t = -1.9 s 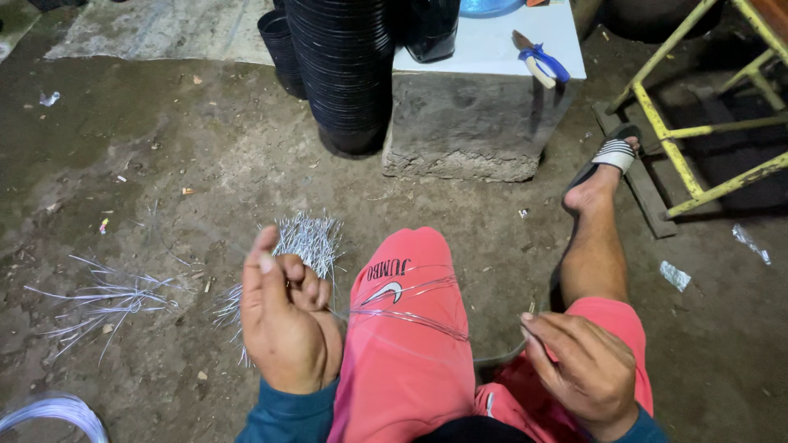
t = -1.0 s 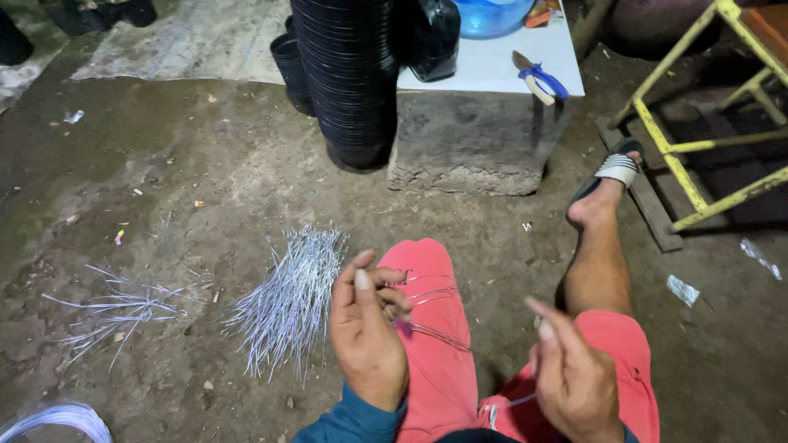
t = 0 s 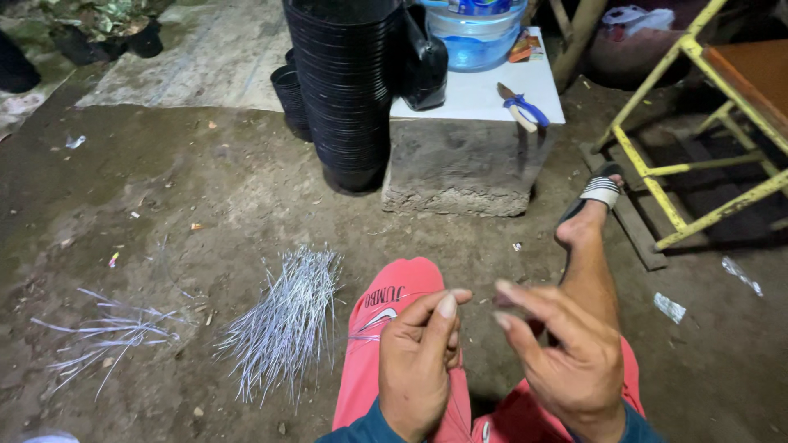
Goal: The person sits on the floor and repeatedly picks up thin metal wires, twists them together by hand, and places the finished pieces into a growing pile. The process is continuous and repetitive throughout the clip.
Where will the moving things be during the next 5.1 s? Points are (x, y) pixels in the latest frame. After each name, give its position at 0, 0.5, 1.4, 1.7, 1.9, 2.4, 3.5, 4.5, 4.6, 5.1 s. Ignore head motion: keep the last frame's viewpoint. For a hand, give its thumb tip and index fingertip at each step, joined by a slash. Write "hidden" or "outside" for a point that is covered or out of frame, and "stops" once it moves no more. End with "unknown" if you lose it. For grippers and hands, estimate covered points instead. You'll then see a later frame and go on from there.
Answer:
thin silver wire: (465, 332) (476, 311) (427, 352) (415, 342) (400, 330) (394, 324) (387, 332) (445, 359) stops
left hand: (449, 306)/(468, 299) (475, 324)/(491, 314) (403, 270)/(422, 263) (379, 245)/(397, 240) (352, 224)/(368, 218) (321, 212)/(339, 204) (268, 231)/(286, 216) (447, 361)/(455, 363) (449, 359)/(456, 359) (441, 353)/(445, 352)
right hand: (503, 321)/(509, 288) (488, 287)/(487, 264) (439, 359)/(430, 364) (441, 363)/(437, 373) (443, 370)/(441, 383) (446, 373)/(446, 386) (451, 376)/(453, 385) (464, 373)/(466, 380) (461, 367)/(462, 378) (464, 368)/(459, 376)

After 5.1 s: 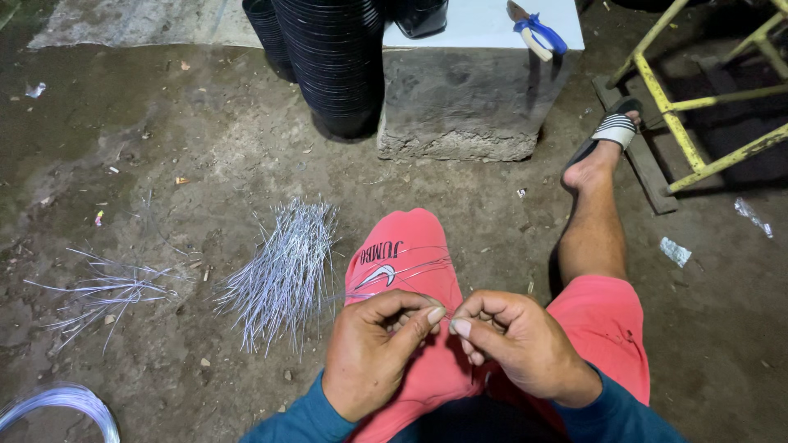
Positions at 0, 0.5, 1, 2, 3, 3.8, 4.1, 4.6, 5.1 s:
thin silver wire: (443, 316) (443, 319) (437, 329) (387, 319) (371, 315) (382, 335) (387, 374) (429, 417) (432, 340)
left hand: (435, 314)/(439, 313) (434, 327)/(435, 322) (432, 340)/(421, 346) (420, 379)/(406, 394) (415, 398)/(394, 402) (397, 392)/(397, 397) (382, 392)/(392, 353) outside/(399, 422) (342, 383)/(352, 356)
right hand: (460, 326)/(455, 334) (452, 325)/(449, 330) (450, 337)/(449, 332) (442, 385)/(442, 385) (444, 387)/(436, 395) (440, 405)/(418, 381) (435, 390)/(406, 373) (467, 429)/(499, 423) (624, 246)/(648, 285)

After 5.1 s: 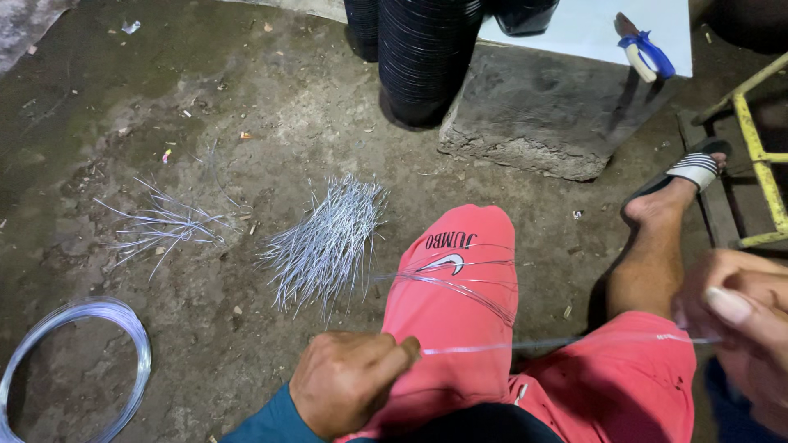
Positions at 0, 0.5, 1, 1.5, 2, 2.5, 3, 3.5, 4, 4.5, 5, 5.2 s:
thin silver wire: (492, 347) (356, 195) hidden hidden hidden hidden hidden hidden hidden hidden hidden hidden
thin silver wire: hidden (476, 241) (467, 235) (468, 214) (461, 198) (662, 189) (531, 194) (544, 359) (596, 395) (548, 414) (500, 349) (497, 344)
left hand: (392, 370)/(408, 346) (306, 252)/(310, 244) (385, 254)/(373, 222) (409, 230)/(419, 214) (398, 222)/(399, 193) (465, 293)/(477, 269) (504, 309)/(479, 232) (332, 194)/(353, 179) (319, 196)/(340, 176) (432, 232)/(454, 222) (429, 227)/(445, 219) (434, 225)/(449, 218)
right hand: (727, 294)/(744, 341) (514, 253)/(507, 234) (502, 250)/(500, 235) (553, 239)/(548, 223) (540, 257)/(533, 248) (702, 181)/(707, 170) (668, 269)/(660, 250) (586, 358)/(569, 326) (608, 404)/(628, 342) (580, 350)/(582, 308) (548, 363)/(541, 334) (541, 351)/(536, 323)

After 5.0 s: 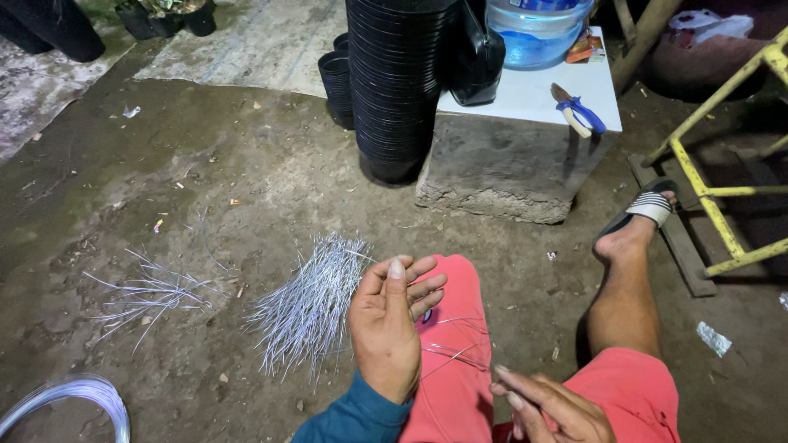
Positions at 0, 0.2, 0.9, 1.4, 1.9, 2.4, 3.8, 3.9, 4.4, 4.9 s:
thin silver wire: (468, 381) (467, 378) (481, 329) (490, 300) (435, 352) (443, 369) (401, 336) (405, 338) (405, 344) (414, 323)
left hand: (394, 270)/(409, 263) (398, 268)/(413, 261) (463, 305)/(475, 303) (477, 321)/(490, 320) (401, 273)/(416, 276) (416, 273)/(430, 276) (261, 229)/(275, 236) (258, 232)/(273, 240) (256, 238)/(275, 250) (337, 291)/(294, 273)
right hand: (518, 395)/(509, 367) (515, 386)/(508, 358) (515, 331)/(521, 299) (505, 297)/(508, 278) (444, 387)/(446, 353) (453, 374)/(447, 376) (475, 391)/(482, 390) (479, 390)/(488, 388) (479, 402)/(484, 400) (483, 350)/(483, 352)

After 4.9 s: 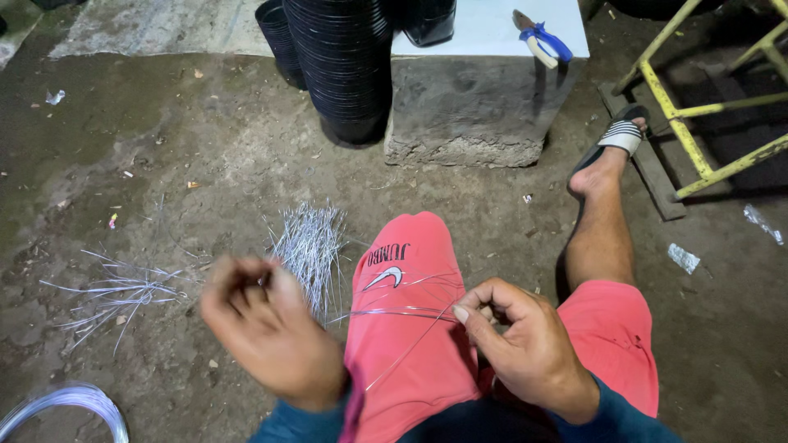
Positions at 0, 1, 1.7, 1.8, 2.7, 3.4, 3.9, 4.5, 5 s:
thin silver wire: (388, 295) (382, 289) (429, 322) (431, 323) (429, 329) (429, 330) (423, 338) (378, 314) (397, 327)
left hand: (288, 280)/(237, 267) (429, 329)/(434, 330) (423, 324)/(426, 324) (425, 326)/(424, 327) (419, 328)/(421, 336) (422, 341)/(420, 340) (419, 349)/(405, 360) (406, 362)/(399, 367) (405, 362)/(404, 376)
right hand: (461, 314)/(462, 315) (442, 341)/(443, 342) (448, 329)/(441, 336) (448, 331)/(441, 338) (444, 333)/(437, 338) (439, 335)/(434, 342) (437, 348)/(433, 348) (437, 374)/(430, 370) (454, 383)/(431, 359)

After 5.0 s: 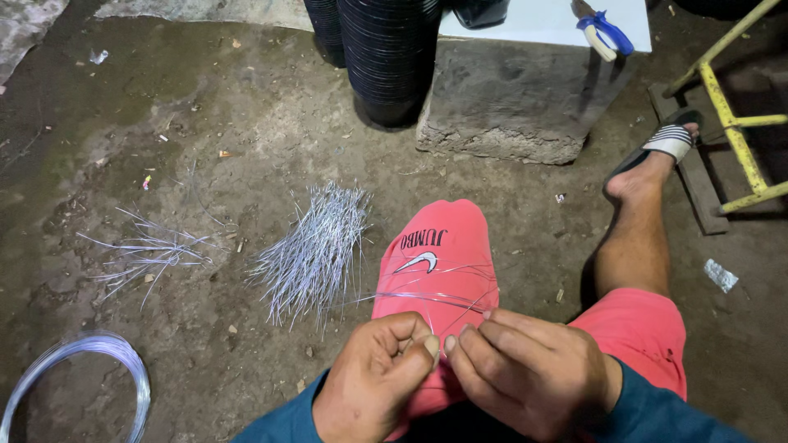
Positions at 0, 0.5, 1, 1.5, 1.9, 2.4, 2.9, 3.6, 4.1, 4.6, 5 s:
thin silver wire: (427, 314) (406, 283) (412, 314) (397, 296) (391, 272) (402, 255) (453, 321) (480, 245) (325, 218) hidden hidden
small bunch of thin wires: (425, 297) (425, 297) (425, 297) (425, 297) (425, 297) (425, 297) (425, 297) (425, 297) (425, 297) (425, 297) (466, 301)
left hand: (432, 350)/(430, 364) (437, 376)/(422, 377) (418, 355)/(421, 362) (435, 370)/(416, 376) (431, 372)/(419, 380) (424, 351)/(437, 311) (419, 342)/(431, 324) (374, 288)/(381, 268) (296, 253)/(293, 243) (392, 307)/(386, 225) (450, 304)/(451, 275)
right hand: (483, 376)/(463, 349) (465, 365)/(457, 373) (463, 383)/(442, 350) (459, 364)/(450, 372) (458, 372)/(450, 372) (454, 343)/(457, 350) (515, 297)/(511, 315) (638, 195)/(634, 218) (527, 269)/(516, 218) (499, 277)/(488, 268) (485, 320)/(491, 302)

